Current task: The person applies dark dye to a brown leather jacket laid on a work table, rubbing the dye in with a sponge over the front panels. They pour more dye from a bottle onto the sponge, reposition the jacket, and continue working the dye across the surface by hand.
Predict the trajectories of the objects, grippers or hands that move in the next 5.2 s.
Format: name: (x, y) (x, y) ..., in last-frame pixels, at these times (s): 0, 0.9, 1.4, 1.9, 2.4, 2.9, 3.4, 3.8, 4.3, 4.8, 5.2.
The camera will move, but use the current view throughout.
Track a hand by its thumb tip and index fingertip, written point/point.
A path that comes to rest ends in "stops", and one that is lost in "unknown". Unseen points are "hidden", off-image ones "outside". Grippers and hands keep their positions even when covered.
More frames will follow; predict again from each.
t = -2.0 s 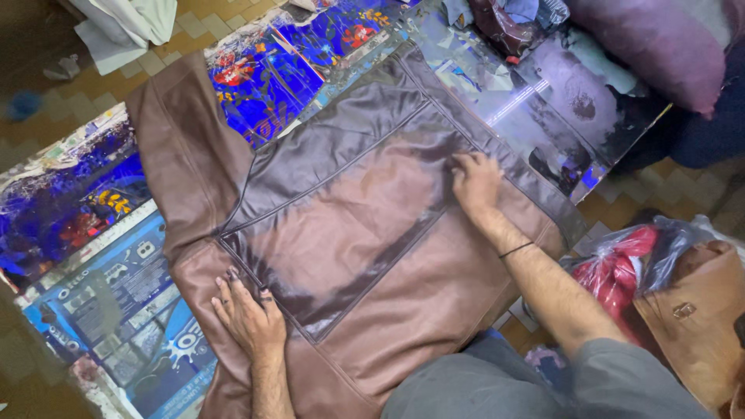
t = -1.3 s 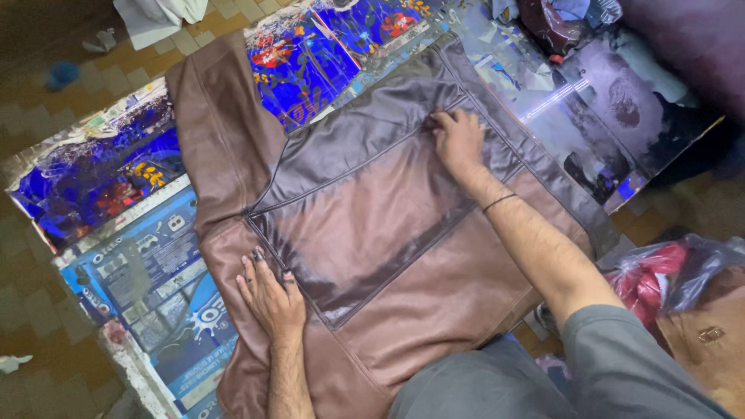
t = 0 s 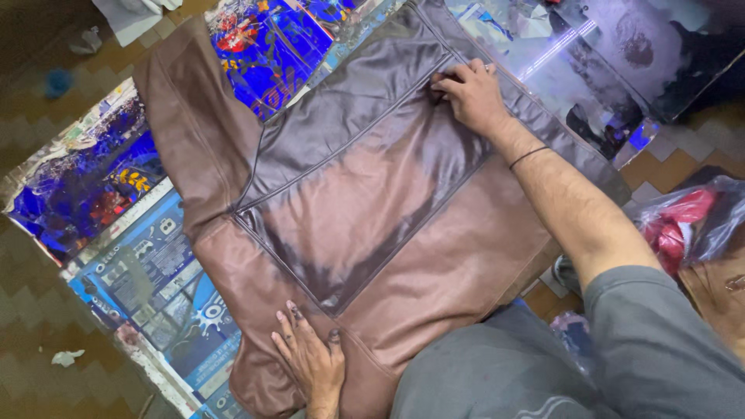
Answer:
dark dye sponge: (440, 87) (471, 117) (413, 84) (487, 64) (525, 151) (525, 155) (527, 142) (526, 136) (526, 136) (520, 147) (518, 147)
dark dye bottle: outside outside outside outside outside outside outside outside outside (568, 25) (546, 40)
left hand: (336, 330)/(292, 307) (367, 326)/(322, 315) (345, 336)/(307, 324) (330, 327)/(295, 319) (494, 79)/(476, 50) outside outside outside outside (554, 36)/(535, 14) (535, 42)/(520, 24)
right hand: (447, 103)/(431, 99) (490, 126)/(471, 121) (427, 89)/(411, 90) (494, 85)/(485, 72) (541, 145)/(529, 128) (538, 151)/(526, 136) (539, 138)/(525, 124) (538, 130)/(526, 114) (537, 133)/(526, 117) (532, 144)/(519, 131) (531, 145)/(518, 132)

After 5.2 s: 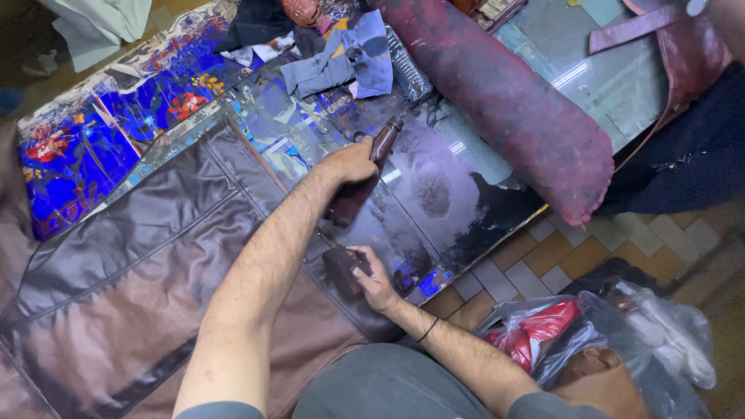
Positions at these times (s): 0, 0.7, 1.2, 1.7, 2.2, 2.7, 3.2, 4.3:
dark dye sponge: (342, 268) (342, 269) (342, 270) (342, 271) (342, 271) (341, 272) (342, 272) (437, 147)
left hand: (369, 168)/(366, 145) (367, 164)/(366, 146) (367, 164)/(367, 146) (368, 164)/(368, 146) (369, 163)/(368, 146) (369, 162)/(368, 146) (370, 162)/(368, 147) (380, 170)/(383, 146)
right hand: (353, 269)/(350, 250) (352, 270)/(349, 251) (352, 271)/(349, 252) (352, 272)/(349, 253) (351, 272)/(348, 253) (350, 272)/(347, 254) (350, 273)/(347, 255) (452, 131)/(433, 135)

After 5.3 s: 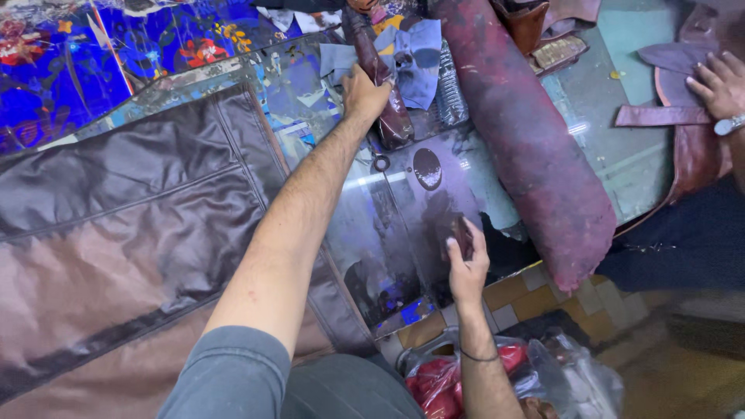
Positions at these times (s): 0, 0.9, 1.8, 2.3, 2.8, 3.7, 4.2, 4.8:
dark dye sponge: (460, 236) (450, 214) (450, 209) (464, 207) (457, 206) (272, 306) (222, 272) (244, 238)
dark dye bottle: (385, 99) (372, 112) stops
small black bottle cap: (381, 163) (382, 169) (419, 129) (419, 129) hidden hidden hidden hidden
brown leather jacket: (99, 262) (99, 262) (99, 262) (99, 262) (99, 262) (115, 281) (104, 272) (110, 272)
left hand: (397, 77)/(359, 61) (390, 175)/(385, 159) (348, 237)/(348, 212) (307, 349)/(309, 325) (296, 352)/(303, 331) (56, 182)/(44, 156) (69, 175)/(61, 166) (67, 172)/(62, 164)
right hand: (451, 242)/(464, 222) (441, 221)/(452, 203) (442, 218)/(447, 202) (452, 219)/(453, 206) (451, 205)/(461, 192) (270, 301)/(281, 281) (230, 288)/(220, 275) (260, 245)/(249, 232)

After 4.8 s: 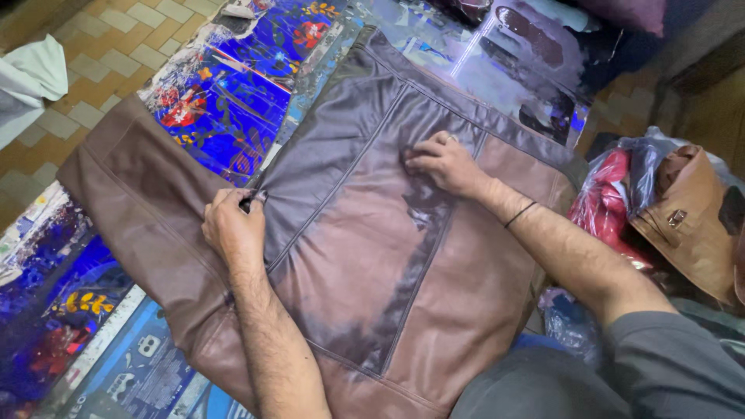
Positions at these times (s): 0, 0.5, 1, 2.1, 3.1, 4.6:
dark dye sponge: (416, 159) (383, 144) (436, 189) (417, 142) (382, 149) (479, 134)
brown leather jacket: (355, 239) (354, 243) (356, 248) (349, 252) (351, 254) (357, 255)
right hand: (432, 155)/(420, 149) (402, 141)/(388, 136) (456, 180)/(439, 177) (420, 159)/(408, 156) (400, 149)/(386, 144) (483, 148)/(470, 147)

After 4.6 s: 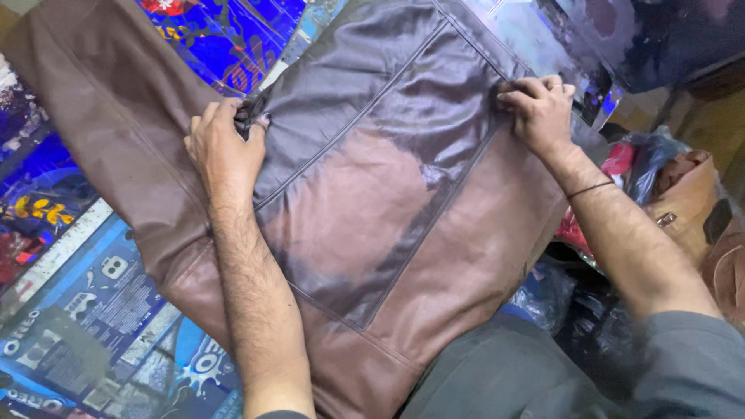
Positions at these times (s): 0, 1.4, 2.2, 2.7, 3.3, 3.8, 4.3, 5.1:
dark dye sponge: (508, 95) (485, 114) (606, 33) (613, 4) (610, 33) (442, 145) (403, 110) (427, 179)
left hand: (262, 123)/(241, 104) (33, 188)/outside unknown
right hand: (508, 113)/(494, 108) (487, 136)/(475, 125) (598, 36)/(616, 10) (604, 8)/outside (599, 35)/(610, 12) (441, 170)/(426, 161) (407, 132)/(393, 128) (453, 184)/(432, 171)

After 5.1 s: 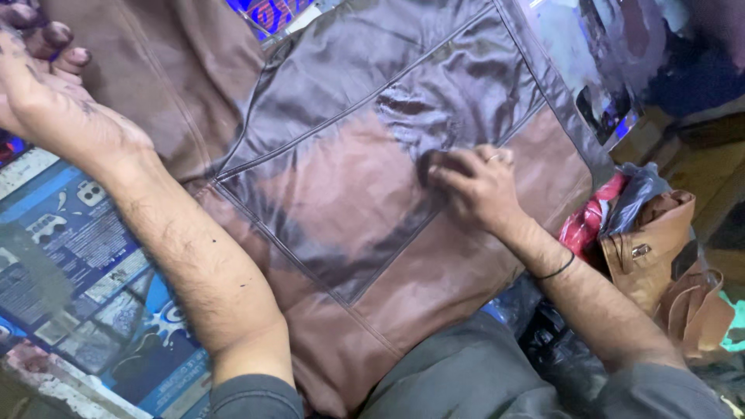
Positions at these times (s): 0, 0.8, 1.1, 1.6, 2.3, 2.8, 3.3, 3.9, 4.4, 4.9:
dark dye sponge: (436, 168) (425, 152) (434, 116) (419, 82) (389, 131) (437, 163) (457, 181) (415, 163) (402, 119) (391, 92)
left hand: (2, 37)/(13, 24) (10, 41)/(24, 23) (6, 33)/(21, 28) (5, 31)/outside outside (3, 31)/(9, 18) (1, 29)/(10, 16) (11, 28)/outside (10, 17)/outside (13, 23)/outside
right hand: (461, 178)/(444, 160) (431, 162)/(429, 147) (431, 136)/(430, 119) (412, 104)/(409, 87) (394, 148)/(385, 132) (428, 183)/(422, 169) (448, 211)/(432, 194) (435, 171)/(417, 156) (418, 130)/(410, 116) (392, 110)/(387, 89)

